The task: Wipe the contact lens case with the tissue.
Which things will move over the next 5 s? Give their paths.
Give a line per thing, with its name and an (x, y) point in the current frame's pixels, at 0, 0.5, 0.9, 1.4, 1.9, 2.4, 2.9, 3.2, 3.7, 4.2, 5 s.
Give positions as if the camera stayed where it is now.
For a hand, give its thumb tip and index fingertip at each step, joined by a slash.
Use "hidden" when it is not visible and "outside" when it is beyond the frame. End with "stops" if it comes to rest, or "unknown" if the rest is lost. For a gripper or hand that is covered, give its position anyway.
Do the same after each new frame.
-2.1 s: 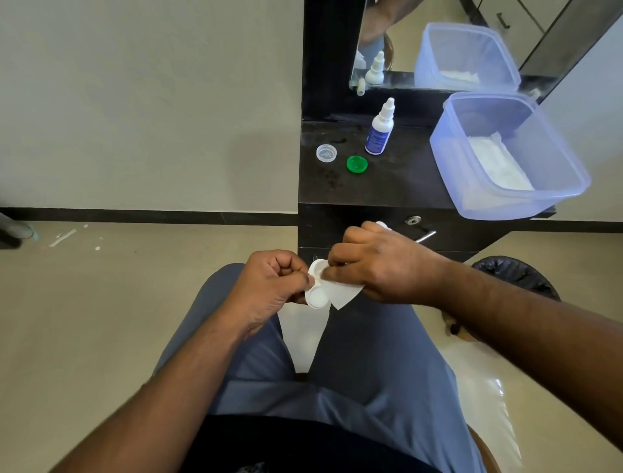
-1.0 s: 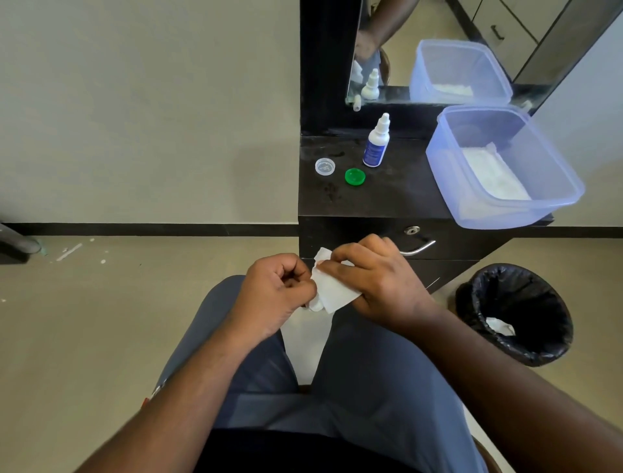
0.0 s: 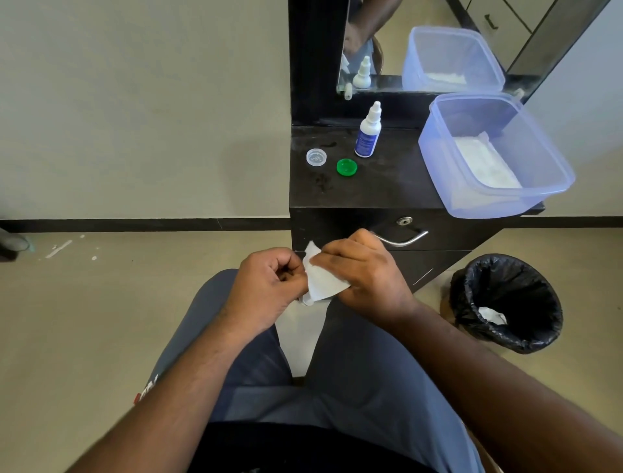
white contact lens case: (308, 291) (305, 258) (304, 282) (301, 289) (315, 282) (312, 260) (297, 250) (301, 251) (316, 276) (291, 322) (314, 268)
white tissue: (322, 277) (325, 291) (332, 283) (312, 288) (326, 305) (323, 277) (306, 274) (320, 281) (336, 289) (330, 331) (329, 299)
left hand: (308, 275)/(304, 280) (298, 257)/(299, 260) (301, 274)/(304, 279) (299, 280)/(300, 281) (310, 278)/(310, 280) (316, 274)/(314, 270) (301, 265)/(301, 255) (302, 266)/(302, 262) (303, 278)/(308, 277) (292, 318)/(299, 313) (307, 270)/(311, 274)
right hand: (316, 273)/(315, 254) (319, 260)/(312, 264) (325, 277)/(318, 255) (328, 279)/(316, 271) (320, 276)/(321, 271) (318, 262)/(317, 264) (299, 243)/(292, 251) (305, 249)/(309, 261) (329, 259)/(332, 263) (315, 293)/(323, 293) (327, 273)/(326, 267)

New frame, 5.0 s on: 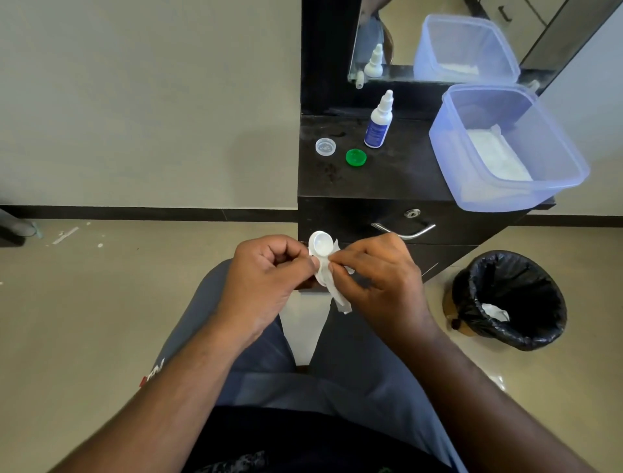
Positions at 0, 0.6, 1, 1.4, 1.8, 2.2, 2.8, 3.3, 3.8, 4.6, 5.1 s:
white contact lens case: (322, 257) (323, 270) (323, 260) (322, 250) (318, 243) (324, 249) (331, 272) (332, 268) (335, 263) (324, 253) (315, 244)
white tissue: (337, 288) (334, 303) (331, 326) (336, 285) (326, 271) (345, 264) (353, 279) (343, 267) (346, 276) (341, 280) (343, 265)
left hand: (315, 259)/(319, 262) (318, 256)/(325, 269) (319, 277)/(320, 288) (313, 254)/(317, 257) (313, 252)/(319, 240) (299, 213)/(313, 243) (332, 263)/(336, 283) (333, 274)/(337, 278) (329, 276)/(337, 264) (329, 262)/(330, 255) (313, 251)/(318, 241)
right hand: (335, 262)/(334, 256) (324, 270)/(326, 269) (311, 285)/(316, 288) (328, 254)/(331, 250) (338, 243)/(333, 242) (338, 232)/(341, 231) (342, 251)/(343, 246) (347, 254)/(343, 253) (343, 256)/(337, 257) (348, 256)/(343, 256) (351, 245)/(347, 245)

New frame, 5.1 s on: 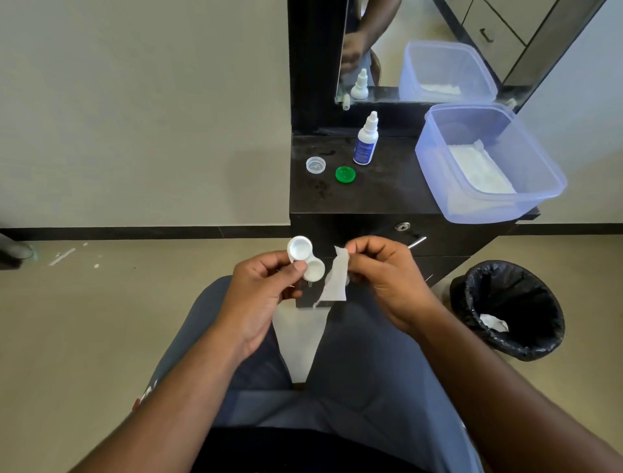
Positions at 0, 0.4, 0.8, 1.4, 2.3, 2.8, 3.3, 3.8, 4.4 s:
white contact lens case: (307, 259) (316, 272) (315, 294) (323, 305) (328, 266) (325, 266) (325, 257) (316, 253) (304, 243)
white tissue: (335, 279) (341, 277) (349, 289) (347, 310) (348, 277) (339, 290) (340, 288) (340, 276) (318, 284)
left hand: (304, 267)/(309, 256) (307, 268)/(317, 275) (312, 278)/(311, 283) (317, 290)/(314, 301) (318, 258)/(329, 259) (319, 263)/(326, 265) (315, 255)/(321, 251) (319, 263)/(321, 269) (309, 255)/(311, 271)
right hand: (342, 259)/(338, 260) (332, 250)/(327, 253) (326, 267)/(317, 270) (329, 278)/(327, 284) (346, 245)/(336, 249) (333, 259)/(326, 263) (344, 261)/(332, 259) (347, 255)/(338, 253) (329, 263)/(318, 264)

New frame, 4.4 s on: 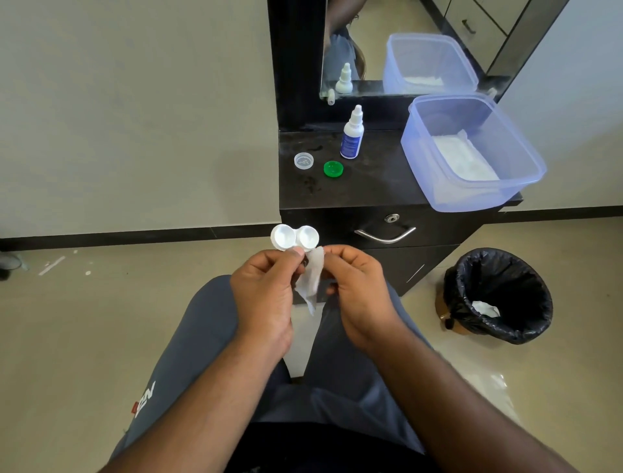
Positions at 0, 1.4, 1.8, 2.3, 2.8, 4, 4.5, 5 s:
white contact lens case: (295, 238) (316, 286) (312, 287) (302, 295) (298, 290) (295, 276) (293, 258) (303, 261)
white tissue: (311, 278) (334, 282) (329, 281) (307, 282) (309, 284) (308, 273) (314, 263) (318, 267)
left hand: (300, 249)/(303, 265) (304, 288)/(307, 288) (305, 288)/(307, 291) (293, 276)/(298, 289) (292, 275)/(294, 284) (285, 259)/(291, 264) (279, 250)/(288, 251) (290, 255)/(300, 253)
right hand: (321, 256)/(310, 258) (325, 260)/(318, 262) (322, 261)/(313, 259) (292, 263)/(290, 261) (299, 267)/(294, 265) (309, 248)/(305, 246) (324, 244)/(318, 243) (319, 243)/(317, 240)

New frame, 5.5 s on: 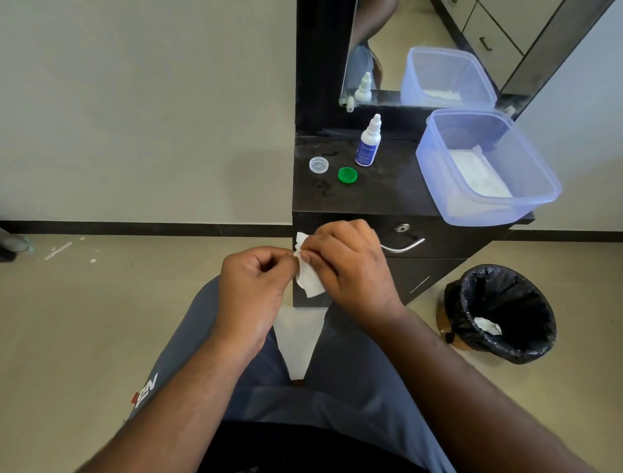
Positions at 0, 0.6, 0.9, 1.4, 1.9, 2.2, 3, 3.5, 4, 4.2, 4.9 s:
white tissue: (311, 273) (315, 277) (322, 279) (322, 283) (327, 286) (321, 295) (316, 298) (308, 300) (310, 288) (313, 290) (298, 296)
left hand: (297, 256)/(307, 259) (293, 260)/(303, 256) (300, 261)/(309, 257) (298, 260)/(305, 258) (305, 258)/(310, 251) (299, 262)/(309, 261) (295, 272)/(305, 272) (290, 267)/(300, 267) (287, 250)/(291, 253) (290, 252)/(295, 251) (295, 263)/(302, 263)
right hand: (307, 247)/(306, 245) (308, 259)/(304, 249) (310, 255)/(308, 253) (315, 254)/(314, 249) (316, 259)/(313, 257) (312, 273)/(305, 269) (313, 280)/(309, 277) (317, 273)/(314, 274) (324, 261)/(320, 256) (319, 262)/(316, 258) (304, 277)/(305, 272)

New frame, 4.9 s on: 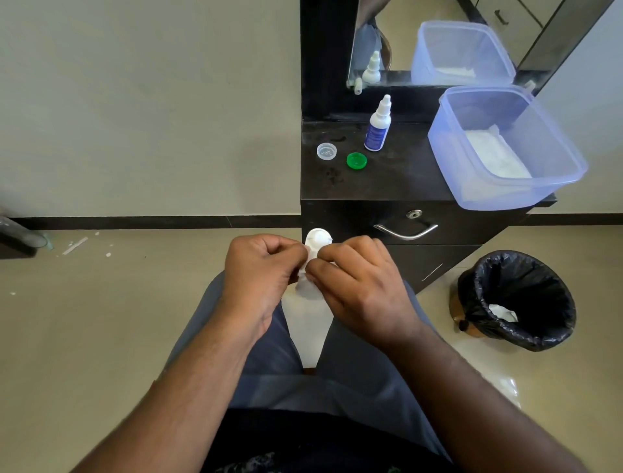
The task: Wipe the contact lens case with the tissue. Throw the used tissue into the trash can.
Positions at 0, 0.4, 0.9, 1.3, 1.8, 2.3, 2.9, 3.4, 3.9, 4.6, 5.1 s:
white contact lens case: (315, 249) (315, 248) (335, 205) (353, 181) (358, 184) (351, 173) (339, 180) stops
white tissue: (309, 286) (317, 287) (348, 238) (364, 206) (369, 213) (368, 206) (437, 227) (585, 274) (554, 286) (527, 300) hidden
left hand: (305, 253)/(312, 252) (307, 250)/(311, 253) (333, 204)/(334, 207) (356, 179)/(357, 182) (352, 175)/(353, 179) (358, 164)/(362, 172) (442, 183)/(444, 191) (576, 241)/(608, 210) (555, 247)/(560, 218) (525, 247)/(525, 244) (543, 257)/(556, 236)
right hand: (314, 266)/(315, 261) (323, 265)/(320, 259) (359, 210)/(357, 206) (374, 185)/(374, 178) (380, 185)/(376, 179) (384, 173)/(381, 170) (453, 211)/(454, 211) (604, 261)/(599, 262) (570, 274)/(566, 278) (541, 281)/(532, 284) (535, 263)/(525, 263)

